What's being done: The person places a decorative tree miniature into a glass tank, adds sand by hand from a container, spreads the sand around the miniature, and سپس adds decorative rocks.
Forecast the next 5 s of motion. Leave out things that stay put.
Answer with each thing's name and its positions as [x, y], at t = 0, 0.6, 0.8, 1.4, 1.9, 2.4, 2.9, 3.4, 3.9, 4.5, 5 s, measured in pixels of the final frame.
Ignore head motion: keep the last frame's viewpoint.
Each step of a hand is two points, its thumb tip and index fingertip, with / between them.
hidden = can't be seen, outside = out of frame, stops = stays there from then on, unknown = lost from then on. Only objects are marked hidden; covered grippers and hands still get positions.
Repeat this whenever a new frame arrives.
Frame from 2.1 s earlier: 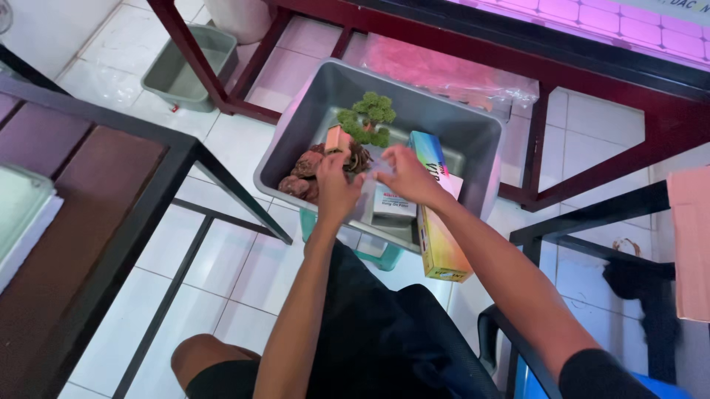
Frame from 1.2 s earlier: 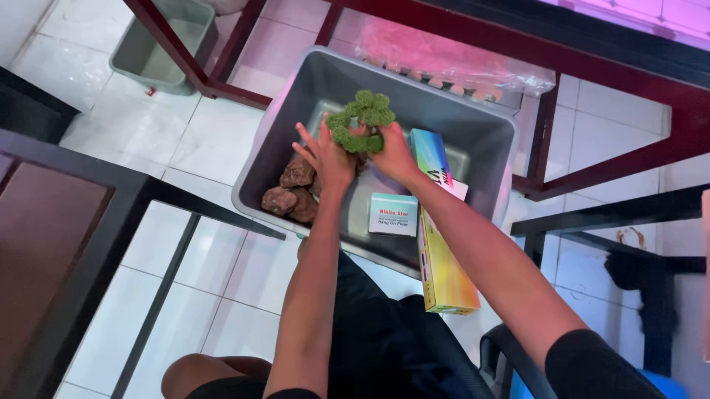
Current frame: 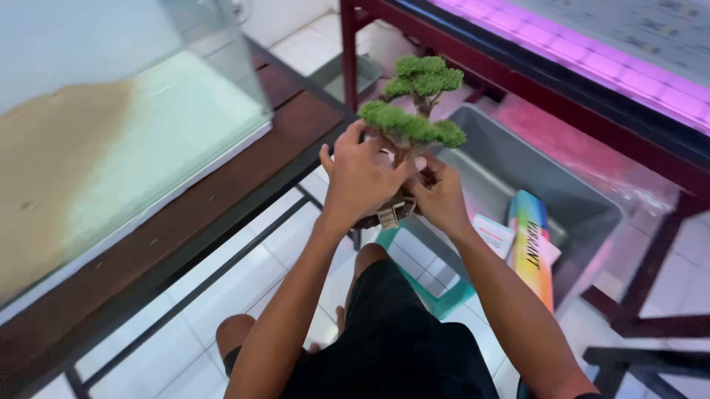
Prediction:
miniature tree with wooden hut: [405, 150] [263, 252] [226, 271] [191, 278] [167, 293] [190, 290] [185, 293] [177, 279] [227, 285] [228, 285] [225, 291]
left hand: [420, 165]/[397, 154] [232, 346]/[206, 288] [207, 383]/[170, 322] [138, 391]/[146, 339] outside/[118, 363] outside/[136, 377] outside/[123, 339] [132, 367]/[158, 328] [179, 381]/[169, 321] [187, 374]/[176, 323] outside/[160, 331]
right hand: [405, 173]/[407, 172] [273, 246]/[272, 247] [247, 262]/[244, 267] [256, 326]/[229, 253] [234, 318]/[202, 264] [245, 306]/[213, 270] [246, 352]/[217, 275] [217, 390]/[201, 281] [255, 318]/[253, 265] [274, 319]/[266, 263] [277, 327]/[271, 260]

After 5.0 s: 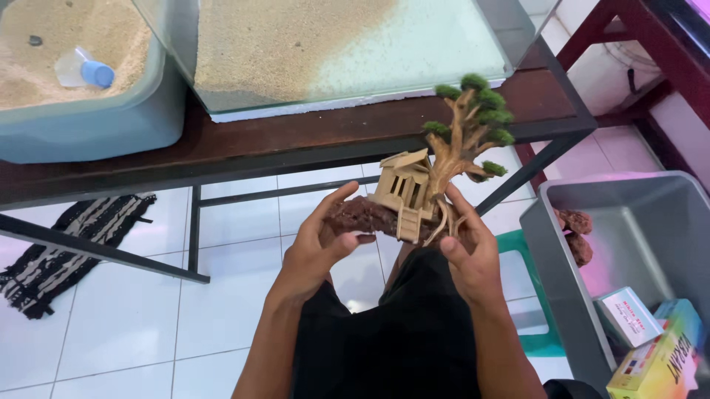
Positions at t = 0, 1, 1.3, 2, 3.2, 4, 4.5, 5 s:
miniature tree with wooden hut: [430, 183] [379, 159] [362, 114] outside outside outside outside outside
left hand: [354, 240]/[355, 185] [288, 178]/[305, 161] [269, 137]/[287, 125] outside outside outside outside outside
right hand: [445, 238]/[450, 187] [388, 182]/[393, 165] [364, 137]/[367, 126] outside outside outside outside outside

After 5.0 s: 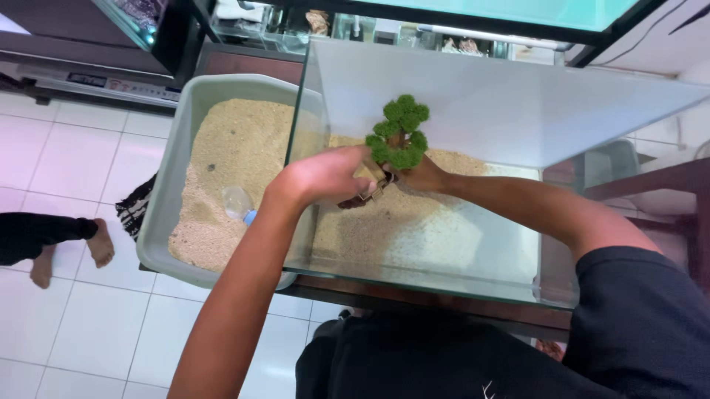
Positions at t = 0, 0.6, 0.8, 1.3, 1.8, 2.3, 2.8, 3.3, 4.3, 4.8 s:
left hand: [366, 183]/[369, 165] [397, 151]/[384, 139] [408, 135]/[385, 129] [397, 138]/[377, 135] [401, 139]/[386, 118] [397, 138]/[381, 117] [389, 132]/[379, 119] [401, 133]/[412, 97] [397, 134]/[409, 96] [396, 138]/[409, 98]
right hand: [386, 165]/[376, 149] [380, 172]/[376, 143] [377, 166]/[373, 140] [378, 164]/[372, 144] [379, 160]/[373, 144] [385, 157]/[377, 141] [384, 161]/[376, 143] [387, 165]/[379, 145] [376, 174]/[374, 152] [382, 187]/[383, 164]

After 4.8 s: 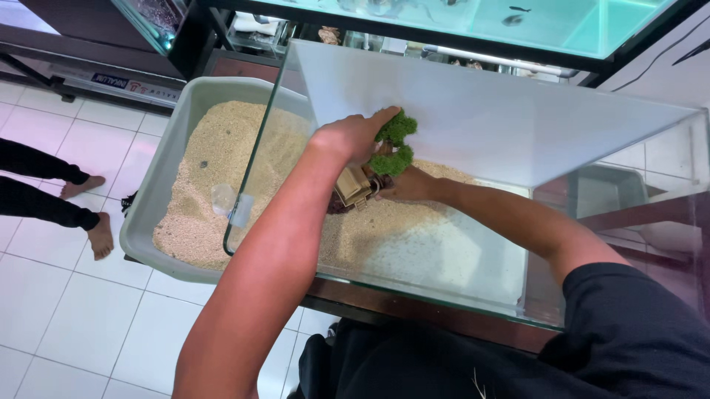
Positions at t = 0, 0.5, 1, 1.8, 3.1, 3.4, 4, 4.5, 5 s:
right hand: [371, 198]/[376, 177] [380, 200]/[398, 198] [376, 203]/[376, 178] [375, 199]/[379, 186] [348, 219]/[341, 212] [354, 221]/[348, 212] [355, 222]/[349, 217] [354, 221]/[345, 213] [366, 245]/[361, 233]

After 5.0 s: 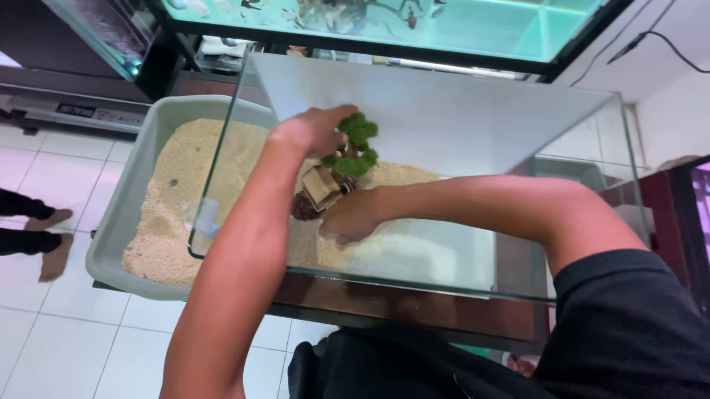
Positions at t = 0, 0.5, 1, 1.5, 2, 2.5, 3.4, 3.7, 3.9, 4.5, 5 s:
clear plastic bottle scoop with blue cap: [194, 216] [194, 216] [194, 216] [194, 216] [194, 216] [194, 216] [187, 211] [198, 226] [184, 235] [176, 225] [120, 206]
left hand: [349, 145]/[356, 115] [342, 136]/[344, 123] [248, 128]/[263, 122] [85, 184]/[102, 167] [125, 184]/[144, 177] [178, 229]/[189, 229] [150, 231]/[161, 230] [142, 228]/[156, 226] [137, 223]/[149, 222] [91, 216]/[120, 209] [58, 182]/[101, 174]
right hand: [338, 248]/[334, 237] [338, 214]/[335, 201] [266, 194]/[262, 180] [130, 218]/[121, 206] [155, 199]/[159, 189] [207, 211]/[214, 204] [199, 225]/[200, 203] [210, 244]/[217, 229] [195, 247]/[207, 244] [195, 221]/[204, 232] [145, 199]/[152, 218]

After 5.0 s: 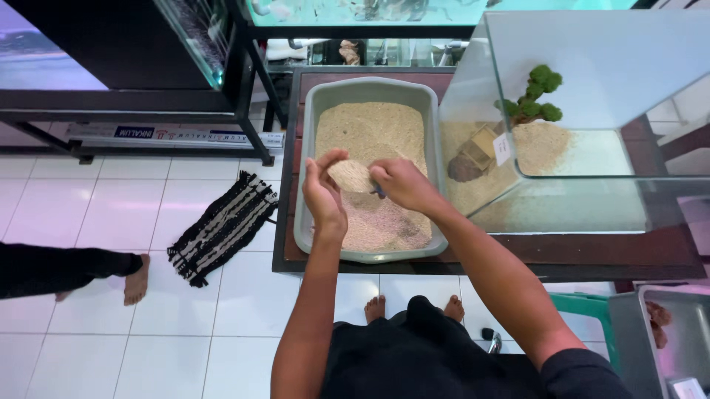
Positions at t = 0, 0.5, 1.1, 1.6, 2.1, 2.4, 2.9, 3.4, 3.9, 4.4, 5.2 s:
clear plastic bottle scoop with blue cap: [354, 177] [381, 114] [585, 53] [644, 54] [634, 83] [614, 113] [578, 159] [536, 170] [533, 171] [525, 179] [527, 177]
left hand: [306, 160]/[336, 149] [331, 91]/[360, 73] [523, 16]/[558, 1] [597, 14]/[636, 6] [597, 36]/[625, 47] [625, 40]/[629, 68] [620, 104]/[595, 125] [560, 139]/[536, 149] [495, 139]/[478, 141] [506, 153]/[491, 155] [542, 150]/[530, 149]
right hand: [371, 170]/[372, 188] [410, 108]/[402, 132] [615, 32]/[614, 82] [679, 89]/[695, 27] [653, 109]/[668, 90] [637, 135]/[645, 122] [600, 174]/[611, 160] [560, 178]/[565, 166] [554, 177]/[560, 166] [547, 187]/[549, 177] [549, 186]/[545, 178]

